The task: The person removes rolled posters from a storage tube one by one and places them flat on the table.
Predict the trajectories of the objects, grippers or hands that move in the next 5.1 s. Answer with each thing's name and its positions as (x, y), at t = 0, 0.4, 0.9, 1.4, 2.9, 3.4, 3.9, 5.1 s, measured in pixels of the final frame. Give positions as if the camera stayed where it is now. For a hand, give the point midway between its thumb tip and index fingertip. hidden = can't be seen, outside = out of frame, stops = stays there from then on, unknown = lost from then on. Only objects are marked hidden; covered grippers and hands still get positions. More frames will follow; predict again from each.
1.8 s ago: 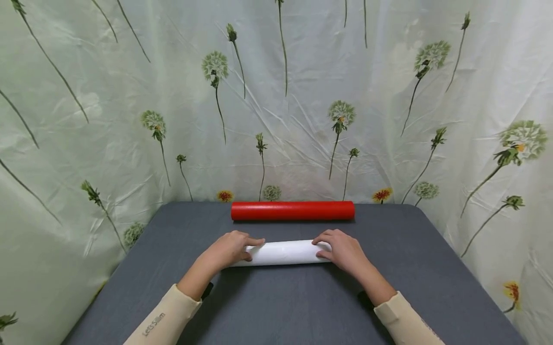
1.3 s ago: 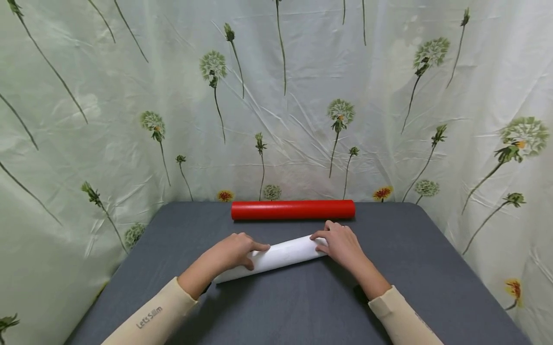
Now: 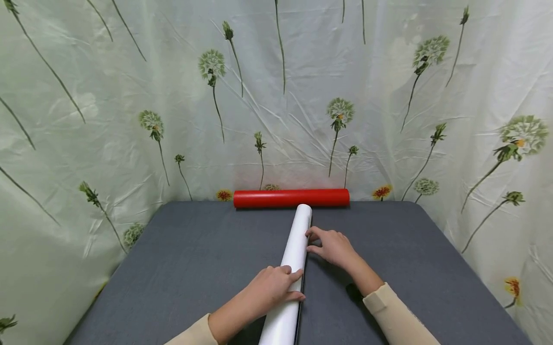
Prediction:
left hand: (302, 288) (305, 277) (308, 273) (309, 268) (305, 276) (305, 276) (303, 277) (300, 275)
right hand: (304, 245) (305, 250) (303, 249) (306, 251) (311, 251) (313, 250) (315, 251) (317, 254)

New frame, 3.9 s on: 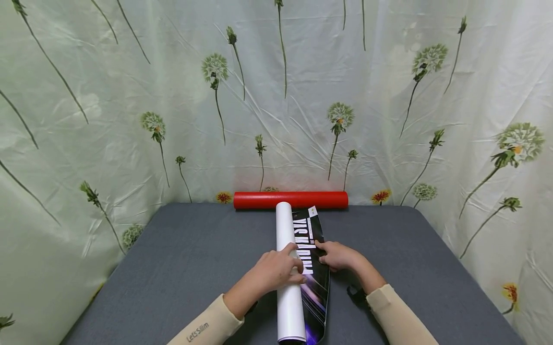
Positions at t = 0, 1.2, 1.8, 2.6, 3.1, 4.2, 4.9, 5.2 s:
left hand: (302, 279) (299, 278) (297, 276) (294, 275) stops
right hand: (314, 253) (316, 257) (318, 258) (320, 257) (321, 257) (324, 256) stops

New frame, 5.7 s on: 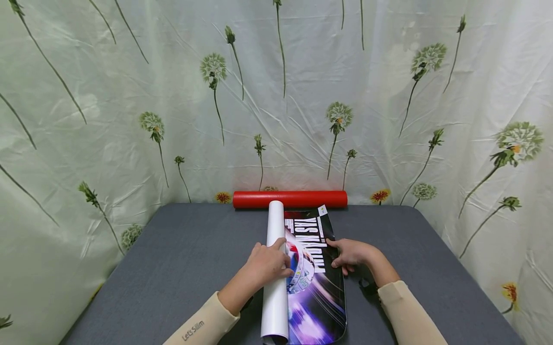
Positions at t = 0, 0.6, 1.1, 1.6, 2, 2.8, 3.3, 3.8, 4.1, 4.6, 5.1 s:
left hand: (289, 275) (287, 275) (286, 273) (283, 272) (281, 269) (280, 270) (281, 270) (278, 269) stops
right hand: (326, 256) (327, 256) (328, 256) (330, 256) (331, 256) (333, 256) (336, 255) stops

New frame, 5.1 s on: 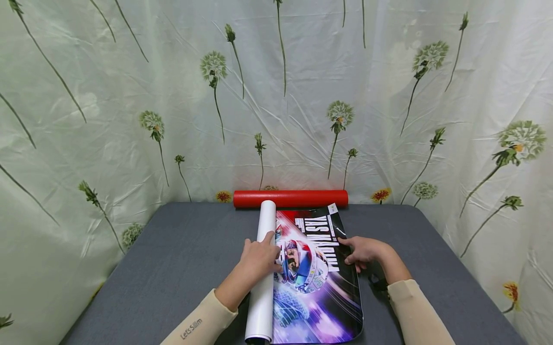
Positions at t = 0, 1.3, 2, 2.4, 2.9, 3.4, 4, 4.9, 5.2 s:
left hand: (277, 267) (273, 265) (270, 266) (266, 266) (264, 264) (261, 262) (259, 263) (256, 265) (254, 264)
right hand: (340, 254) (342, 253) (344, 253) (344, 252) (348, 252) (349, 251) (351, 251) stops

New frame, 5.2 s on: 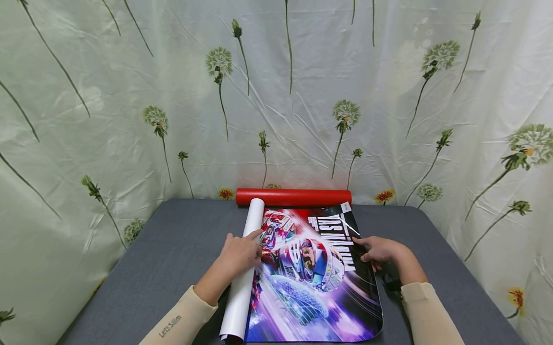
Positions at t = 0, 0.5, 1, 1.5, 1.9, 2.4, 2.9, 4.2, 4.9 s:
racing poster with white back: (302, 262) (302, 261) (300, 261) (298, 262) (296, 263) stops
left hand: (257, 263) (255, 261) (252, 261) (250, 260) (242, 257) (236, 257) (232, 259) (223, 260) (220, 260)
right hand: (357, 252) (357, 251) (357, 252) (358, 251) (358, 252) (358, 252) (359, 252) (365, 254) (371, 254)

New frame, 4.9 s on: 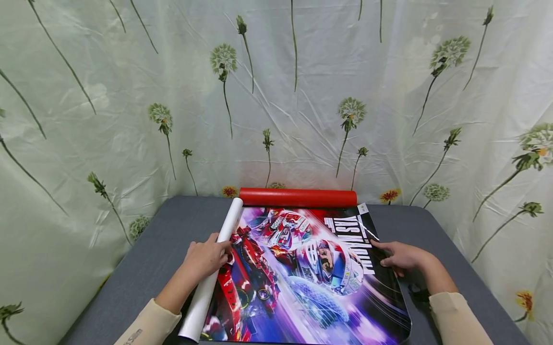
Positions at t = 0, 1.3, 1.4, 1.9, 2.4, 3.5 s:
racing poster with white back: (297, 265) (291, 264) (291, 264) (290, 264) (293, 236) hidden
left hand: (224, 259) (201, 246) (197, 247) (199, 244) (182, 227) unknown
right hand: (376, 254) (380, 256) (380, 256) (377, 252) (392, 229) unknown

